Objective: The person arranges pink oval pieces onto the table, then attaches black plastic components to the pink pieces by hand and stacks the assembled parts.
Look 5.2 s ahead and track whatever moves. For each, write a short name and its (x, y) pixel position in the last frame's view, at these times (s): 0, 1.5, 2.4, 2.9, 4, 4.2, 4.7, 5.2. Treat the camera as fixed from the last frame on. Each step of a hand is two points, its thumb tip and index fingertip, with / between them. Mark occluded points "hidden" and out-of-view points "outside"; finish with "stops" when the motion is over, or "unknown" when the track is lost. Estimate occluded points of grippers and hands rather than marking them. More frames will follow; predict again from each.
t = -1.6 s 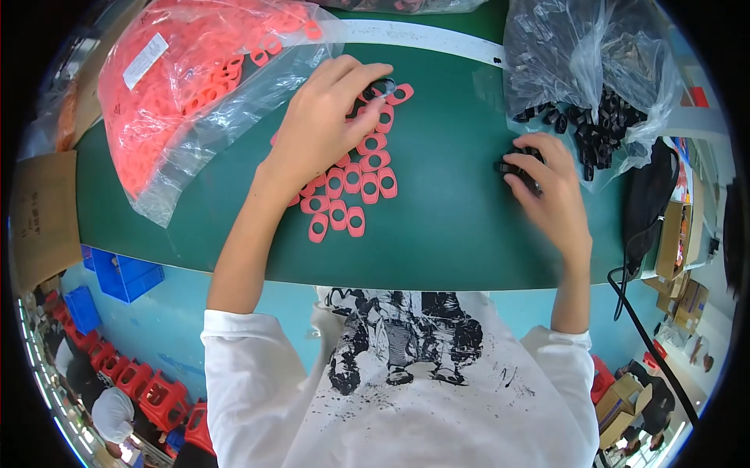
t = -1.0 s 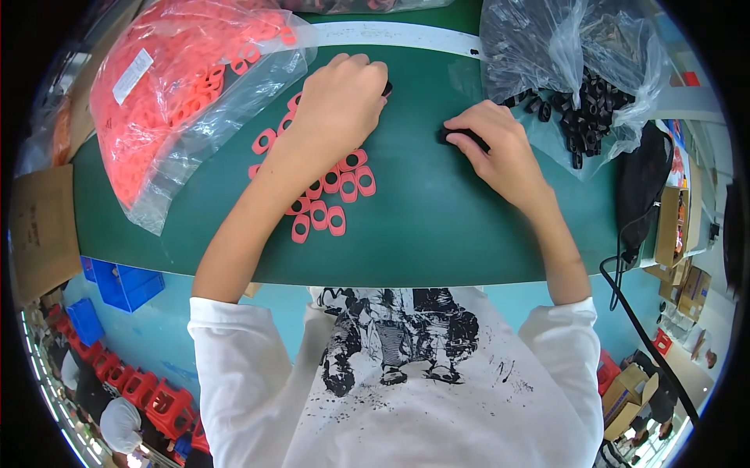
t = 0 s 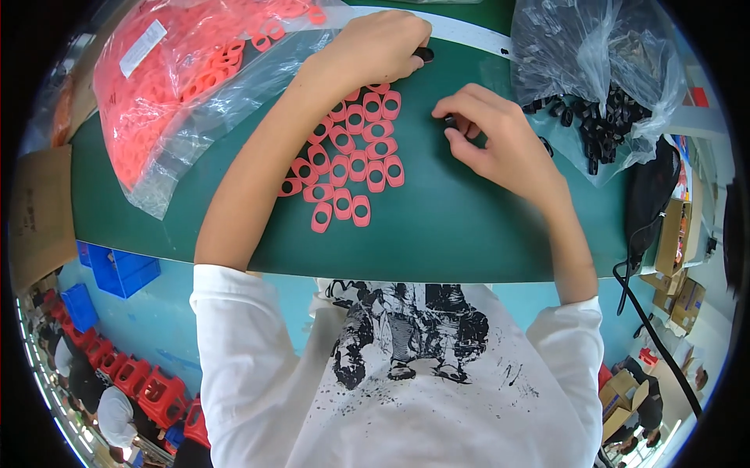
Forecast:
black plastic component: (451, 123) (456, 122) (451, 83) hidden hidden hidden hidden hidden
black plastic component: hidden hidden hidden hidden (540, 134) (506, 129) (423, 72) (400, 83)
left hand: (412, 61)/(409, 47) (409, 62)/(407, 45) (429, 54)/(435, 53) (452, 67)/(453, 49) (351, 33)/(358, 30) (351, 34)/(358, 31) (362, 36)/(365, 35) (363, 37)/(368, 34)
right hand: (448, 138)/(444, 119) (449, 147)/(459, 139) (441, 94)/(450, 64) (558, 157)/(559, 138) (543, 128)/(535, 119) (517, 120)/(504, 109) (431, 87)/(433, 71) (411, 95)/(407, 81)

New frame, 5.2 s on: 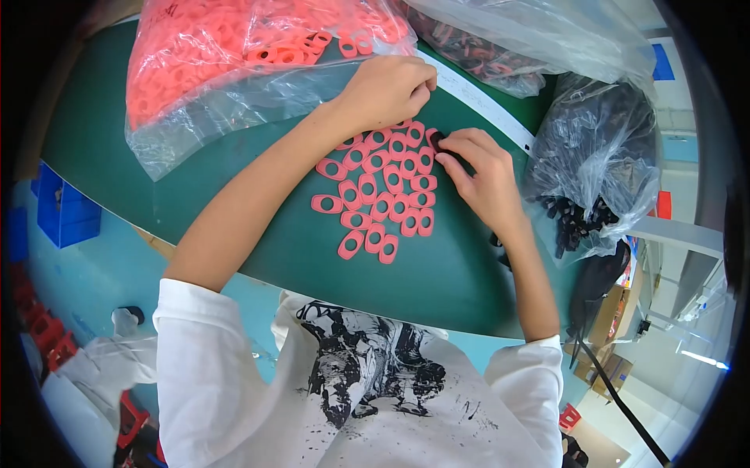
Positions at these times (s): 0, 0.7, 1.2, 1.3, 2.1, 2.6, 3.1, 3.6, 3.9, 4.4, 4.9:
black plastic component: (438, 142) (435, 136) (482, 148) stops
pink oval piece: (431, 136) (431, 141) (477, 152) stops
black plastic component: hidden hidden hidden hidden hidden (420, 122) (401, 126) (402, 127) (408, 128) (408, 132) (410, 125)
black plastic component: hidden hidden hidden hidden hidden hidden (525, 272) (510, 263) (494, 245) (494, 239) (497, 234)
left hand: (423, 87)/(425, 86) (423, 87)/(425, 87) (416, 80)/(421, 78) (421, 82)/(425, 81) (455, 159)/(473, 129) (406, 120)/(433, 116) (393, 124)/(411, 124) (391, 131)/(411, 121) (394, 133)/(423, 123) (395, 137)/(423, 128) (396, 129)/(421, 117)
right hand: (443, 155)/(446, 143) (443, 155)/(444, 144) (502, 194)/(512, 165) (507, 236)/(516, 206) (481, 142)/(472, 127) (513, 185)/(512, 168) (518, 283)/(529, 262) (498, 262)/(521, 239) (483, 250)/(500, 230) (484, 245)/(500, 227) (485, 243)/(505, 221)

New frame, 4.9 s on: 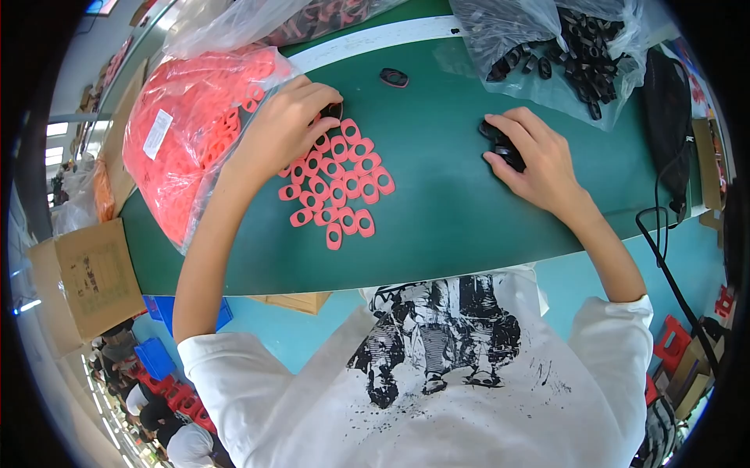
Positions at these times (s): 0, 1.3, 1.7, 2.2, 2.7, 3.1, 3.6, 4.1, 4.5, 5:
black plastic component: (333, 111) (338, 101) (340, 87) (348, 81) (347, 84) (361, 87) (399, 71) (384, 74) stops
black plastic component: (497, 138) (365, 117) (372, 117) (371, 131) (398, 95) (411, 57) hidden hidden hidden hidden
black plastic component: hidden hidden hidden hidden hidden hidden hidden hidden (374, 122) (265, 161)
black plastic component: hidden hidden hidden hidden hidden hidden hidden (526, 148) (479, 148) (449, 143)
left hand: (327, 123)/(334, 98) (343, 112)/(339, 101) (339, 95)/(341, 86) (350, 87)/(348, 68) (353, 92)/(346, 81) (364, 98)/(361, 85) (402, 81)/(400, 66) (484, 143)/(502, 126) (358, 137)/(366, 114) (269, 168)/(263, 151)
right hand: (494, 155)/(491, 119) (392, 125)/(357, 128) (393, 127)/(360, 130) (386, 134)/(363, 120) (405, 116)/(387, 91) (412, 86)/(405, 62) (528, 114)/(524, 90) (525, 146)/(520, 133) (483, 143)/(476, 131) (455, 147)/(444, 127)

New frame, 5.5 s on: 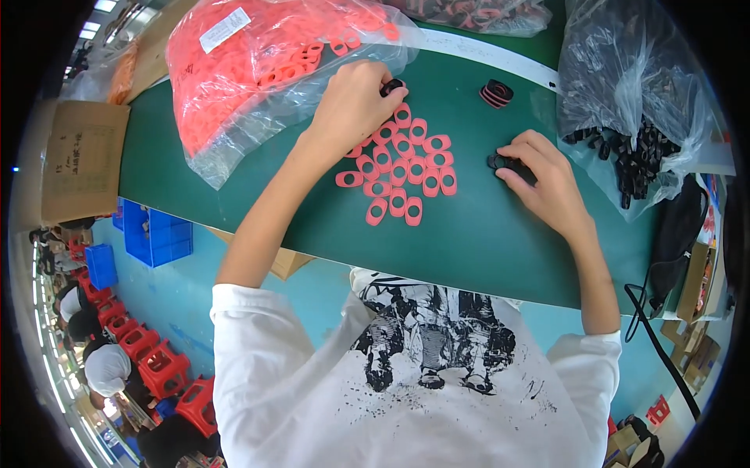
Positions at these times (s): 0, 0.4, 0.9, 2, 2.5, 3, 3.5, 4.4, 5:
black plastic component: (391, 88) (401, 82) (402, 76) (400, 80) (398, 81) (463, 112) (506, 81) stops
black plastic component: (504, 164) (502, 162) (498, 162) (451, 143) (471, 131) (549, 77) hidden hidden hidden
black plastic component: hidden hidden hidden hidden hidden hidden hidden (552, 198) (457, 126)
left hand: (398, 89)/(380, 87) (399, 88)/(382, 82) (402, 81)/(394, 69) (408, 88)/(400, 73) (413, 87)/(405, 71) (457, 121)/(459, 108) (504, 85)/(509, 70) (520, 224)/(531, 212) (524, 245)/(530, 233)
right hand: (507, 172)/(508, 152) (505, 172)/(505, 151) (502, 174)/(497, 150) (461, 153)/(447, 132) (481, 152)/(471, 127) (539, 100)/(546, 73) (532, 112)/(539, 80) (552, 210)/(553, 188) (460, 142)/(449, 114)

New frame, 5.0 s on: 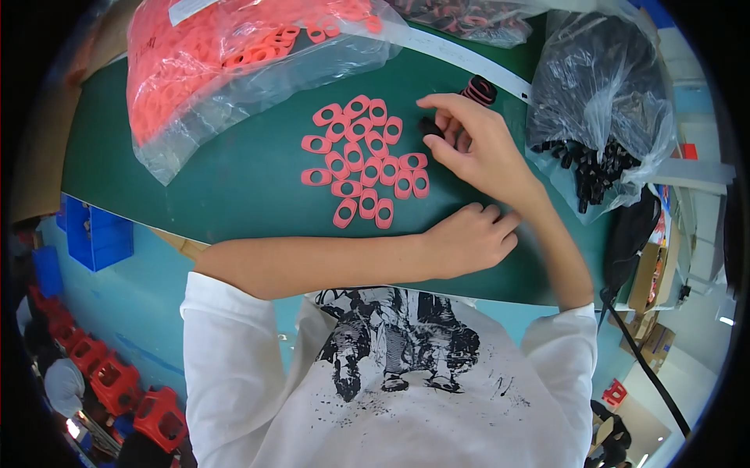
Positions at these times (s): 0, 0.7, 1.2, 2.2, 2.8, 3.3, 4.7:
black plastic component: (430, 128) (407, 130) (402, 131) (402, 131) (405, 130) (396, 126) (391, 125)
black plastic component: hidden hidden hidden (334, 109) (330, 106) (325, 110) (307, 104)
left hand: (484, 247)/(491, 235) (493, 250)/(494, 240) (489, 256)/(487, 248) (325, 124)/(322, 117) (320, 114)/(318, 110) (312, 121)/(315, 115) (296, 107)/(325, 80)
right hand: (431, 143)/(424, 114) (402, 150)/(412, 118) (399, 148)/(413, 124) (392, 145)/(412, 122) (392, 147)/(406, 120) (386, 145)/(404, 120) (383, 143)/(401, 118)

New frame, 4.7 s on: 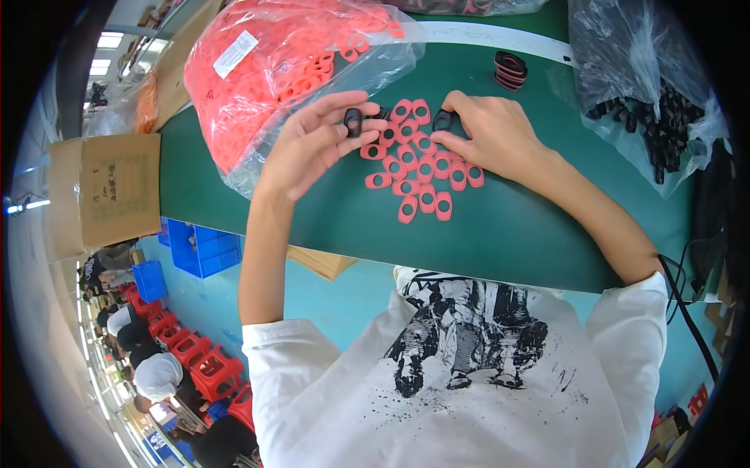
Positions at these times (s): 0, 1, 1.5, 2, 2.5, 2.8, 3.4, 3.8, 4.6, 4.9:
black plastic component: (443, 121) (439, 122) (437, 122) (435, 121) (432, 119) (431, 124) (438, 121) (463, 105) (470, 104) (474, 103)
black plastic component: (353, 121) (391, 111) (382, 116) (397, 104) (386, 88) (383, 95) (387, 94) (405, 78) hidden hidden
left hand: (342, 125)/(364, 95) (399, 115)/(398, 100) (399, 117)/(389, 109) (398, 112)/(386, 112) (376, 94)/(372, 91) (375, 97)/(374, 94) (386, 105)/(379, 86) (400, 89)/(393, 81) (399, 124)/(394, 104) (397, 127)/(391, 109)
right hand: (440, 140)/(452, 112) (437, 142)/(449, 113) (433, 142)/(451, 115) (433, 143)/(450, 117) (428, 141)/(448, 116) (427, 145)/(446, 120) (431, 141)/(442, 113) (458, 117)/(461, 94) (465, 111)/(465, 87) (470, 111)/(468, 86)

